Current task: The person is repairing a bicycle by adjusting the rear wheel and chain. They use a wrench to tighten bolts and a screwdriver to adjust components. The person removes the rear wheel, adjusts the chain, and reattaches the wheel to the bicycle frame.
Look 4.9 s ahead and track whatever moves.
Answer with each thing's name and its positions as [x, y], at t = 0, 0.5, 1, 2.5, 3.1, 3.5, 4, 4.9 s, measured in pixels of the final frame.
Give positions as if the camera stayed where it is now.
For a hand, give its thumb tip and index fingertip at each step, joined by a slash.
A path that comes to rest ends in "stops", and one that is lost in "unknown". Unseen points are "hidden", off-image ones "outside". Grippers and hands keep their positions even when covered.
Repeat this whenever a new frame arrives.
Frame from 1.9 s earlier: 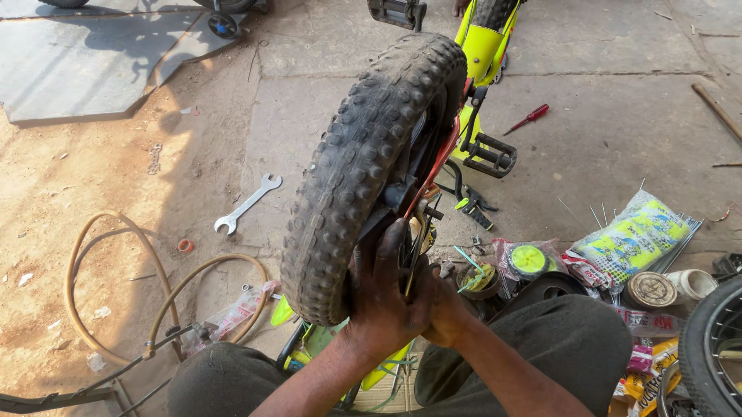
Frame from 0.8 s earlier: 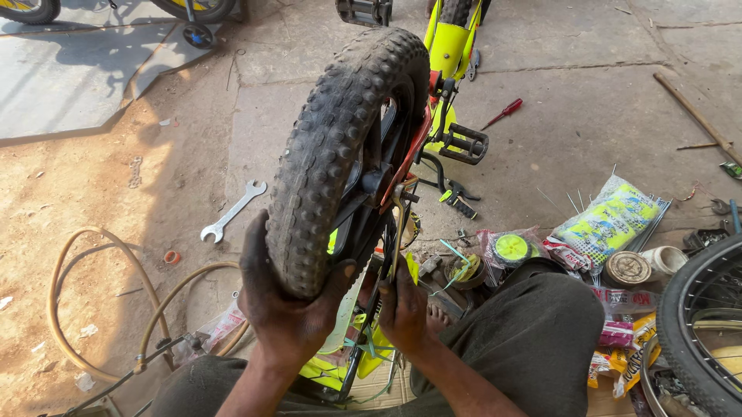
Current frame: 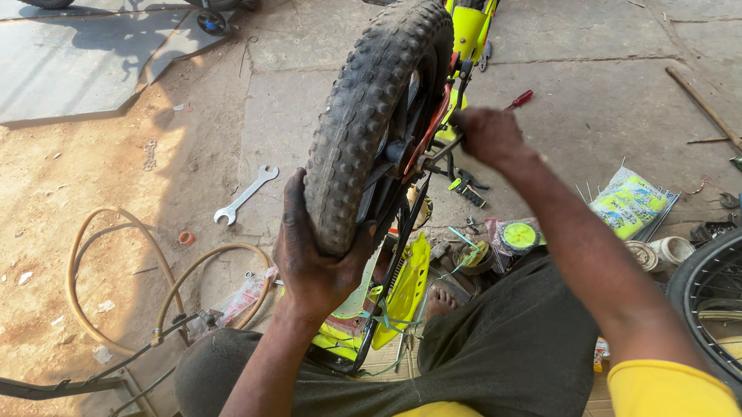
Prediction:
small black bicycle wheel with knobby tire: [380, 133] [382, 146] stops
long silver ring wrench: [454, 144] [414, 243] [429, 232] [417, 275] [481, 199] [410, 261] [414, 249] [433, 220]
left hand: [370, 228]/[293, 177] [305, 197]/[330, 178] [341, 188]/[340, 168] [353, 159]/[353, 129] [355, 153]/[351, 126] [352, 151]/[349, 128] [353, 154]/[354, 129] [339, 147]/[341, 123]
right hand: [462, 125]/[461, 127] [405, 332]/[397, 319] [439, 230]/[435, 224] [445, 196]/[420, 209] [441, 189]/[433, 177] [442, 193]/[418, 213] [441, 196]/[421, 217] [443, 201]/[425, 211]

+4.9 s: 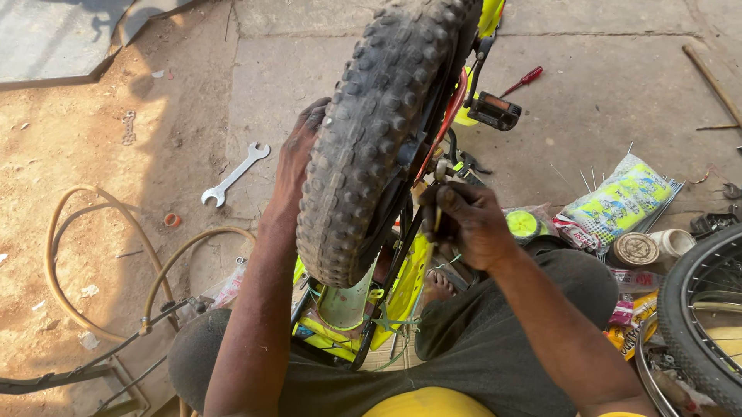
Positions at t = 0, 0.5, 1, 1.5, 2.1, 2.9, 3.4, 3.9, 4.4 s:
small black bicycle wheel with knobby tire: [385, 137] [385, 130] [381, 127] [389, 128] [393, 159] [291, 314] [569, 200] [542, 212] [528, 259]
long silver ring wrench: [436, 214] [527, 72] [468, 175] [460, 168] [462, 162] [460, 293] [738, 172] [559, 194] [454, 216]
red and neon yellow child's bicycle: [450, 114] [450, 114] [450, 114] [450, 114] [450, 114] [450, 114] [450, 114] [448, 171] [427, 171]
left hand: [336, 131]/[337, 105] [347, 150]/[349, 112] [341, 137]/[341, 106] [347, 141]/[349, 115] [326, 210]/[314, 162] [324, 380]/[251, 297] [511, 257]/[457, 195] [431, 173]/[415, 145] [464, 150]/[445, 143]
right hand: [448, 195]/[428, 204] [471, 162]/[469, 141] [454, 167]/[445, 164] [434, 154]/[433, 158] [437, 147]/[434, 157] [391, 281]/[394, 268] [626, 103]/[617, 133] [550, 205]/[560, 208] [447, 221]/[458, 212]

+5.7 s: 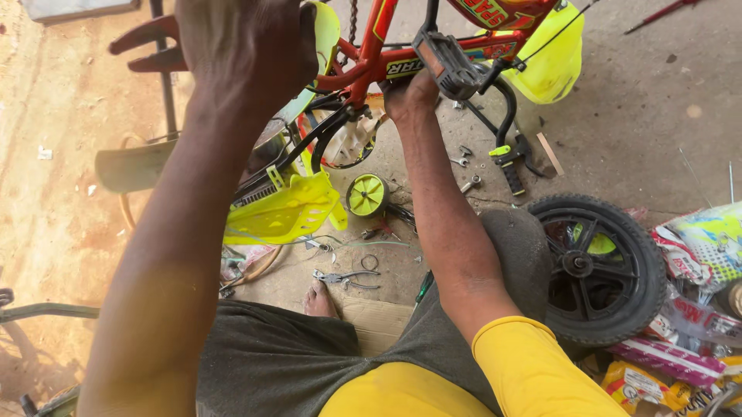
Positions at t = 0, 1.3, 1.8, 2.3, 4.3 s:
small black bicycle wheel with knobby tire: [583, 269] [583, 269] [583, 269] [583, 269] [429, 230]
red and neon yellow child's bicycle: [359, 75] [354, 79] [330, 91] hidden [283, 152]
left hand: [291, 4]/[293, 2] [285, 8]/outside [236, 80]/[221, 69] unknown
right hand: [428, 46]/[413, 48] [474, 194]/[490, 192] [448, 199]/[457, 199] [495, 202]/[499, 200] [442, 239]/[438, 215]

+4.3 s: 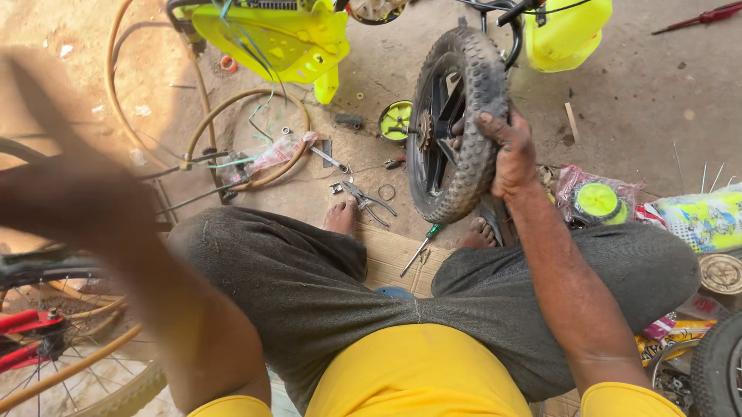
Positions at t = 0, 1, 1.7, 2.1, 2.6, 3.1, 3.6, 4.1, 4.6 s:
small black bicycle wheel with knobby tire: [456, 125] [531, 124] [446, 120] [445, 122] [458, 125] [460, 126] [464, 128] [465, 128] [449, 120]
left hand: [194, 80]/[180, 72] [459, 119]/[448, 121] [431, 119]/[450, 131] [428, 120]/[457, 132] [426, 128]/[454, 138] [412, 127]/[461, 135] [414, 124]/[465, 131] [423, 120]/[466, 131] [421, 120]/[456, 134]
right hand: [485, 115]/[476, 103] [632, 169]/[574, 135] [660, 160]/[606, 136] [547, 159]/[549, 144] [497, 163]/[511, 146] [508, 156]/[508, 150] [502, 158]/[503, 148] [498, 162]/[514, 136] [509, 147]/[512, 139]

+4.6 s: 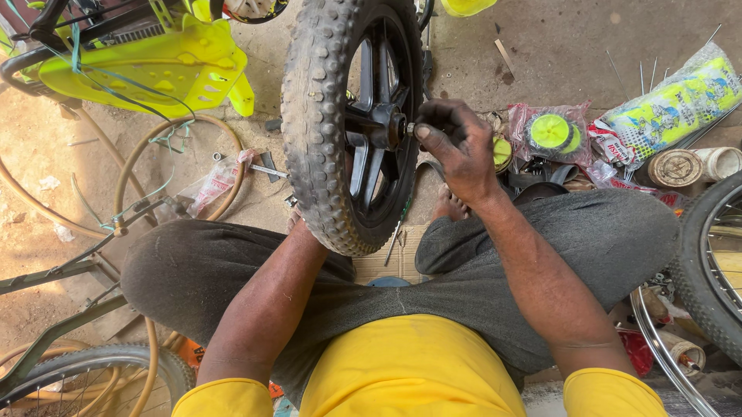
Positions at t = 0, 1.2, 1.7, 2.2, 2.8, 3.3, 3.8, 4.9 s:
small black bicycle wheel with knobby tire: [354, 122] [430, 114] [446, 119] [439, 122] [439, 121] [416, 121] [401, 151] [409, 155]
left hand: [332, 122]/[373, 124] [352, 126]/[359, 97] [371, 140]/[365, 102] [364, 144]/[359, 108] [360, 130]/[361, 106] [342, 115]/[362, 123] [350, 132]/[352, 150] [351, 131]/[369, 145]
right hand: [421, 131]/[424, 119] [445, 117]/[433, 130] [446, 122]/[423, 128] [448, 123]/[425, 134] [442, 124]/[426, 128] [435, 131]/[428, 134] [414, 169]/[408, 177] [434, 118]/[448, 99]

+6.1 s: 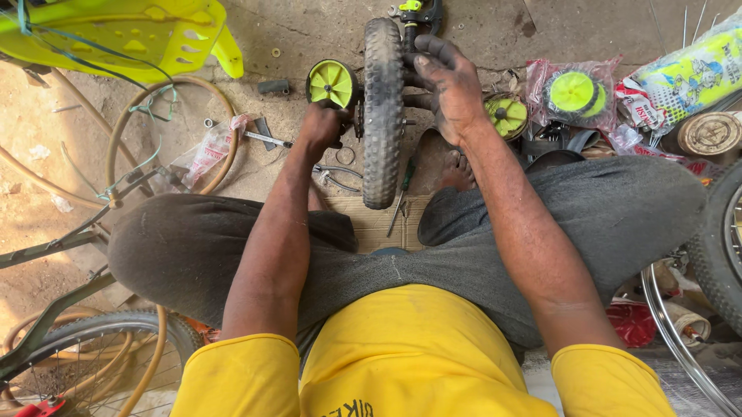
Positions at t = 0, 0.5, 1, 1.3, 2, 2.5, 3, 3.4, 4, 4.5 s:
small black bicycle wheel with knobby tire: [383, 112] [409, 129] [414, 130] [415, 97] [318, 93] [314, 75] [332, 73] [345, 67] [342, 73] [342, 75]
left hand: [345, 112]/[349, 112] [357, 116]/[354, 128] [372, 96]/[366, 53] [383, 134]/[377, 72] [337, 70]/[296, 57] [340, 44]/[290, 32] [359, 53]/[324, 37] [359, 42]/[326, 23] stops
right hand: [418, 65]/[420, 44] [411, 120]/[441, 52] [420, 123]/[409, 68] [416, 112]/[387, 84] [401, 89]/[405, 78] [376, 52]/[370, 34] [395, 62]/[394, 57] [411, 94]/[413, 77] [402, 90]/[401, 80] [402, 71]/[398, 84]

